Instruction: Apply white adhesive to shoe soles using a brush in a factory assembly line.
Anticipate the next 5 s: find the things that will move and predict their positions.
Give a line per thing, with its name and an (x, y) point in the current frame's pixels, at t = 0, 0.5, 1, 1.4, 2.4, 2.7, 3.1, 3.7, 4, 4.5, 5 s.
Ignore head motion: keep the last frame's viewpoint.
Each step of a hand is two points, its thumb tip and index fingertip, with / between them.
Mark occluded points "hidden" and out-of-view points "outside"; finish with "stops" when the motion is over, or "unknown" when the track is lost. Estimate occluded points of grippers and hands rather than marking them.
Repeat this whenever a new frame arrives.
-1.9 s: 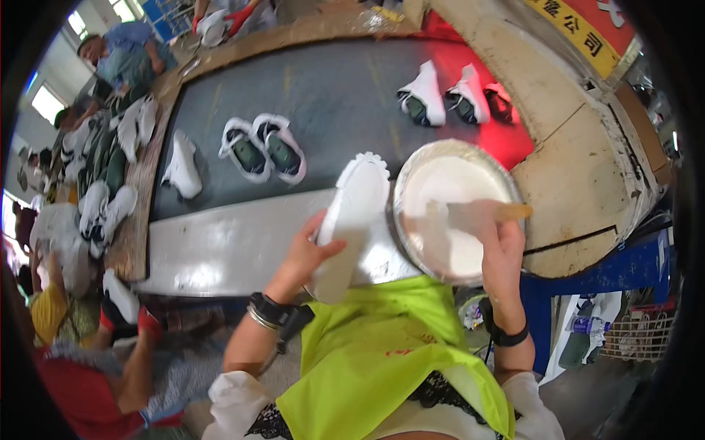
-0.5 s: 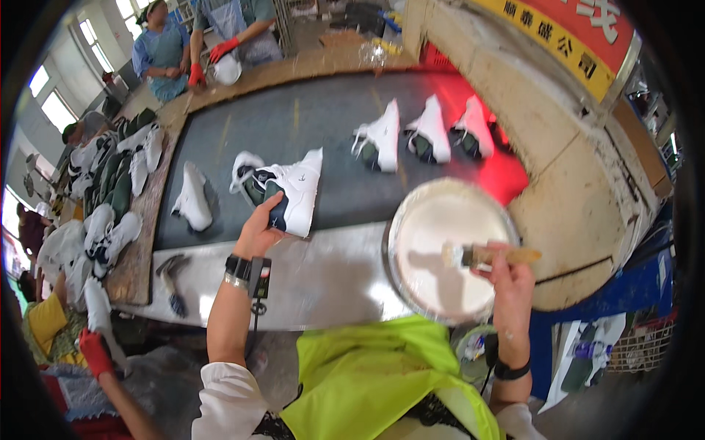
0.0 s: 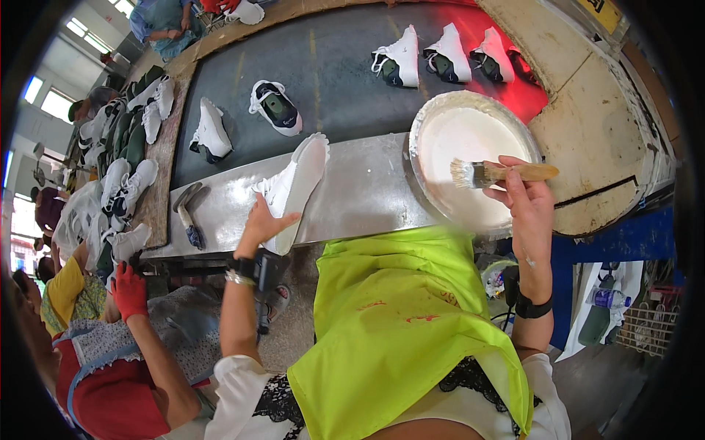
wooden-handled glue brush: (501, 173) (456, 145) (411, 129) (386, 111) (363, 123) (361, 120) (357, 127) (362, 174) (382, 118) (373, 155) (473, 149)
white sneaker with green last: (291, 191) (319, 186) (360, 198) (361, 198) (367, 206) (364, 206) (362, 210) (355, 199) (335, 202) (322, 209) (363, 66)
left hand: (294, 213)/(255, 189) (319, 215)/(303, 206) (362, 238)/(357, 222) (366, 236)/(359, 216) (375, 231)/(359, 211) (373, 232)/(358, 212) (369, 234)/(355, 213) (357, 235)/(353, 218) (335, 241)/(341, 230) (320, 243)/(332, 233) (365, 73)/(368, 85)
right hand: (513, 168)/(499, 160) (453, 146)/(457, 149) (416, 129)/(409, 124) (382, 109)/(380, 112) (357, 132)/(360, 132) (355, 128)/(356, 126) (354, 134)/(354, 133) (361, 171)/(357, 165) (369, 117)/(375, 117) (371, 154)/(372, 155) (472, 148)/(469, 140)

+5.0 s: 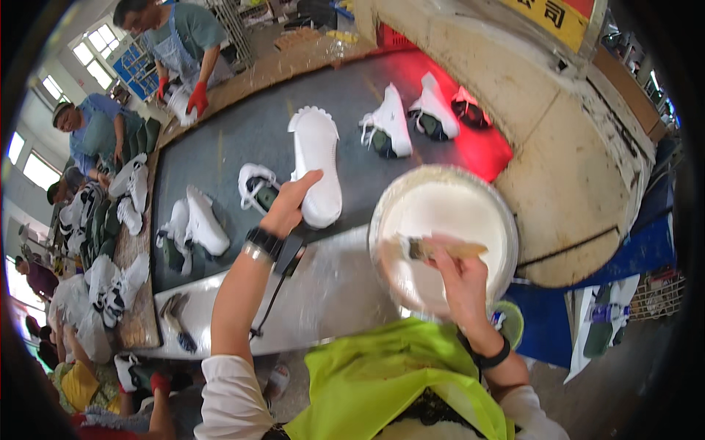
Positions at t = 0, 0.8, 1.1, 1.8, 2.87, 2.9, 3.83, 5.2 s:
wooden-handled glue brush: (438, 249) (469, 245) (449, 250) (444, 242) (336, 237) (343, 239) (322, 281) (327, 262)
white sneaker with green last: (316, 165) (334, 145) stops
white sneaker with green last: (259, 187) (234, 208) (238, 201) (271, 300) (332, 324) (331, 324) (327, 323) (322, 329)
left hand: (320, 173)/(326, 180) (262, 231)/(223, 231) (263, 222)/(226, 230) (273, 354)/(285, 338) (340, 366)/(342, 351) (339, 367)/(342, 352) (340, 362)/(337, 346) (338, 367)/(332, 347)
right hand: (438, 250)/(433, 238) (471, 243)/(468, 237) (452, 249)/(449, 244) (445, 238)/(443, 234) (331, 246)/(335, 241) (336, 244)/(341, 240) (317, 280)/(321, 274) (322, 273)/(325, 267)

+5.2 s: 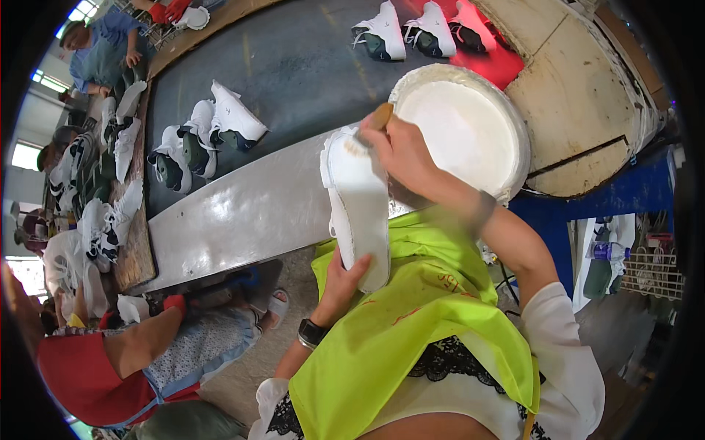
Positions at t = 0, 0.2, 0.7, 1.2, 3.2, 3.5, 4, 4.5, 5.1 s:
wooden-handled glue brush: (371, 126) (390, 159) (334, 162) (343, 106) (503, 138) (460, 125) (466, 117) (400, 107) (389, 150)
white sneaker with green last: (357, 209) (352, 205) (354, 208) (354, 208) hidden (375, 34) stops
white sneaker with green last: (236, 117) (236, 117) (236, 117) (236, 117) (289, 108) (333, 177) (379, 199) (379, 197) (375, 205)
left hand: (370, 257)/(360, 239) (362, 256)/(356, 240) (370, 253)/(359, 234) (365, 252)/(360, 237) (276, 130)/(277, 123) (319, 226)/(325, 215) (375, 248)/(370, 229) (385, 246)/(369, 220) (392, 243)/(372, 217)
right hand: (366, 136)/(367, 134) (387, 156)/(390, 153) (334, 167)/(334, 162) (337, 117)/(345, 113) (507, 135)/(500, 130) (459, 125)/(457, 120) (460, 114)/(459, 113) (392, 111)/(392, 114) (382, 147)/(386, 147)

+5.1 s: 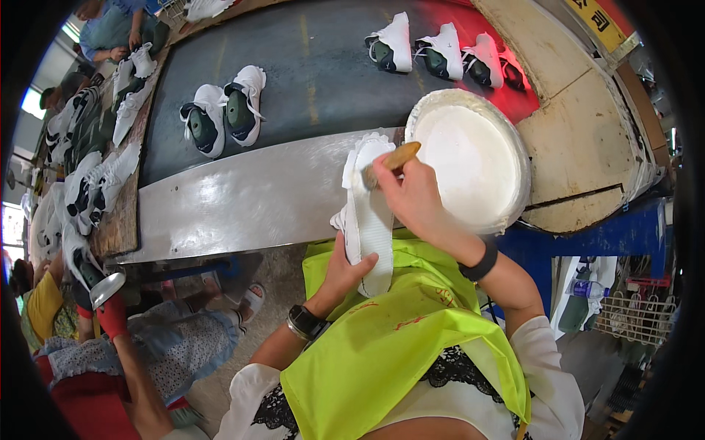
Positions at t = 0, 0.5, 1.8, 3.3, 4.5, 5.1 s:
wooden-handled glue brush: (389, 163) (386, 130) (432, 173) (522, 116) (530, 171) (519, 189)
white sneaker with green last: (367, 217) (374, 221) (375, 211) (368, 36) (402, 45) (402, 45)
white sneaker with green last: (245, 106) (245, 106) (245, 106) (245, 106) (277, 183) (290, 172)
left hand: (376, 256)/(359, 227) (384, 256)/(357, 224) (369, 258)/(349, 228) (384, 54)/(343, 49) (270, 205)/(249, 198) (284, 200)/(257, 148)
right hand: (382, 159)/(386, 159) (380, 133)/(387, 135) (433, 171)/(435, 171) (519, 116)/(516, 109) (535, 169)/(525, 160) (524, 186)/(515, 178)

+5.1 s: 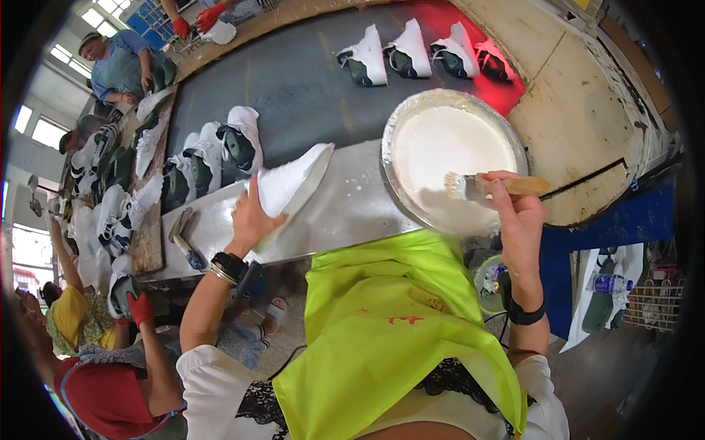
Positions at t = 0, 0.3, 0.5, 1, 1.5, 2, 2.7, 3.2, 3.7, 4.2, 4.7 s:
wooden-handled glue brush: (496, 186) (491, 194) (498, 200) (434, 144) (422, 138) (397, 148) (358, 173) (354, 179) (341, 192) (356, 172) (367, 186)
white sneaker with green last: (286, 191) (311, 187) (280, 217) (331, 215) (350, 220) (356, 221) (358, 225) (356, 225) (352, 227) (352, 228) (336, 228)
left hand: (282, 217)/(254, 173) (289, 195)/(310, 172) (255, 234)/(266, 194) (325, 248)/(333, 235) (349, 255)/(345, 228) (360, 256)/(347, 223) (370, 254)/(353, 221) (367, 255)/(350, 222) (364, 256)/(347, 224) (365, 256)/(345, 223) (346, 258)/(340, 229)
right hand: (499, 181)/(491, 174) (496, 188)/(486, 181) (500, 194)/(492, 187) (433, 146)/(437, 148) (417, 139)/(416, 137) (387, 150)/(394, 154) (352, 182)/(356, 179) (352, 183)/(353, 176) (343, 192)/(343, 185) (350, 173)/(362, 175) (362, 182)/(362, 182)

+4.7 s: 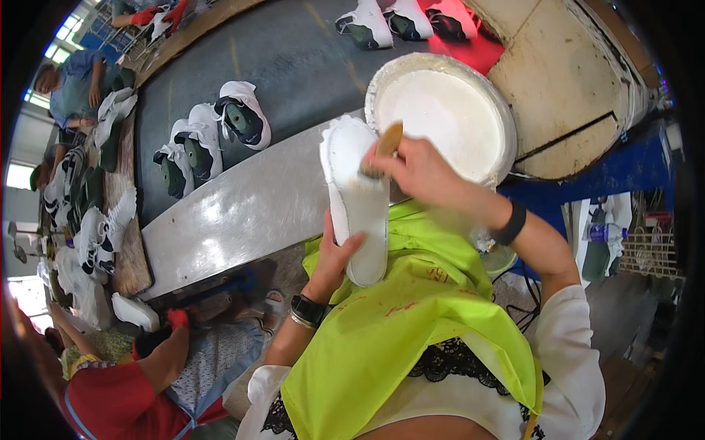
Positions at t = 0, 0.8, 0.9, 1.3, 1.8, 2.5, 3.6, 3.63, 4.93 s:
wooden-handled glue brush: (380, 154) (370, 125) (366, 146) (341, 120) (343, 158) (480, 108) (488, 128) (486, 126) (355, 96)
white sneaker with green last: (357, 200) (320, 216) (317, 219) (318, 220) (308, 216) (326, 33) (345, 29) stops
white sneaker with green last: (243, 115) (243, 115) (243, 115) (243, 115) (243, 115) (243, 115) (258, 191) (263, 192) (343, 163)
left hand: (362, 235)/(347, 206) (315, 259)/(333, 242) (312, 260)/(333, 244) (309, 262)/(330, 247) (304, 252)/(324, 238) (340, 32)/(298, 44) (259, 197)/(259, 196) (262, 213)/(254, 213) (346, 229)/(344, 213)
right hand: (375, 149)/(373, 151) (369, 127)/(363, 126) (363, 155)/(361, 149) (336, 127)/(333, 125) (342, 161)/(337, 158) (478, 106)/(473, 102) (496, 121)/(486, 116) (496, 123)/(486, 119) (355, 98)/(350, 97)

